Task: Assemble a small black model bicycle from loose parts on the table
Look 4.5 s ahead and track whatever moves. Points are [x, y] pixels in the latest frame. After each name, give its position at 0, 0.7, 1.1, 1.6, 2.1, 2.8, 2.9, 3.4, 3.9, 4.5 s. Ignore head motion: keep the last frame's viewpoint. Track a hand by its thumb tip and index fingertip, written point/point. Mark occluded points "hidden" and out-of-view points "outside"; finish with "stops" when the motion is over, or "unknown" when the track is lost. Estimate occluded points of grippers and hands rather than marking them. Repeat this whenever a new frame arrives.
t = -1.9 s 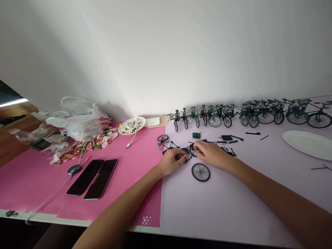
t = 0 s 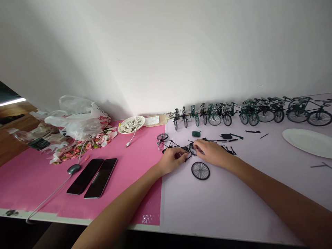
right hand: [198, 151]/[197, 151] [198, 151]/[197, 151] [197, 151]/[197, 152] [201, 138]/[200, 138] [201, 139]/[200, 140] [194, 150]/[192, 153] [193, 150]/[192, 152] [194, 152]/[194, 154] [197, 146]/[198, 148] [198, 149]/[199, 153]

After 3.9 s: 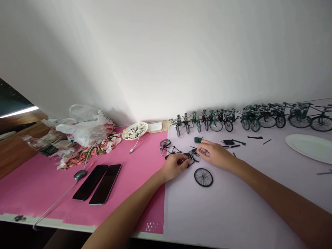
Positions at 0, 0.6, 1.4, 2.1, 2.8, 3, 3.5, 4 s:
right hand: [200, 152]/[201, 154] [201, 155]/[202, 159] [199, 155]/[200, 157] [196, 155]/[195, 159] [193, 153]/[195, 158] [193, 154]/[194, 159] [193, 155]/[194, 159] [191, 156]/[192, 158]

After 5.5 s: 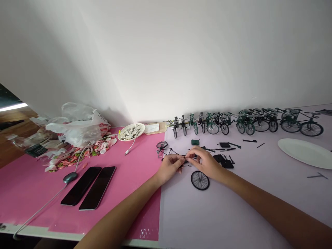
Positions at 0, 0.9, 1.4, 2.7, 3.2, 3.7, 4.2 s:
small black bicycle rack piece with struts: [185, 163] [185, 164] [186, 165] [186, 166] [186, 167] stops
left hand: [187, 158]/[186, 163] [188, 159]/[187, 164] [190, 162]/[189, 164] [190, 164]/[189, 166] [191, 166]/[190, 169] [191, 164]/[189, 163] [190, 163]/[187, 163]
right hand: [188, 159]/[188, 160] [190, 155]/[190, 157] [189, 156]/[189, 159] [189, 158]/[188, 159] [188, 160]/[188, 163] [201, 150]/[206, 154] [223, 154]/[226, 155]

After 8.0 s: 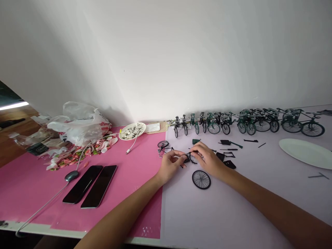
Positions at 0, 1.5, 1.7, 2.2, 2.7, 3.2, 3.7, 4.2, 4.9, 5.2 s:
small black bicycle rack piece with struts: [184, 161] [183, 161] [183, 161] [184, 161] [185, 161] [186, 162] [188, 164] stops
left hand: [188, 156]/[185, 157] [186, 154]/[182, 155] [187, 154]/[182, 156] [187, 156]/[183, 157] [188, 158]/[183, 158] [190, 160]/[184, 159] stops
right hand: [194, 153]/[190, 153] [194, 152]/[191, 152] [194, 152]/[191, 153] [193, 152]/[194, 157] [193, 152]/[196, 158] [193, 152]/[199, 160] stops

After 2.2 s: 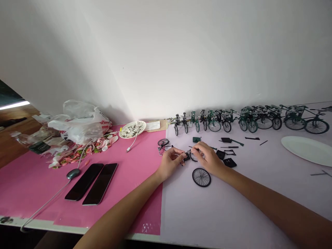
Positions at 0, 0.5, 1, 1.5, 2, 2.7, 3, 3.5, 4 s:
small black bicycle rack piece with struts: [184, 159] [185, 159] [186, 160] [188, 162] [188, 163] [188, 164] stops
left hand: [187, 154]/[183, 155] [188, 156]/[183, 156] [190, 158]/[184, 157] [190, 159]/[186, 159] [190, 159]/[187, 159] [191, 160]/[188, 159] stops
right hand: [193, 150]/[194, 155] [193, 150]/[196, 156] [193, 150]/[198, 158] [192, 151]/[199, 159] [192, 152]/[200, 160] [191, 153]/[199, 160] stops

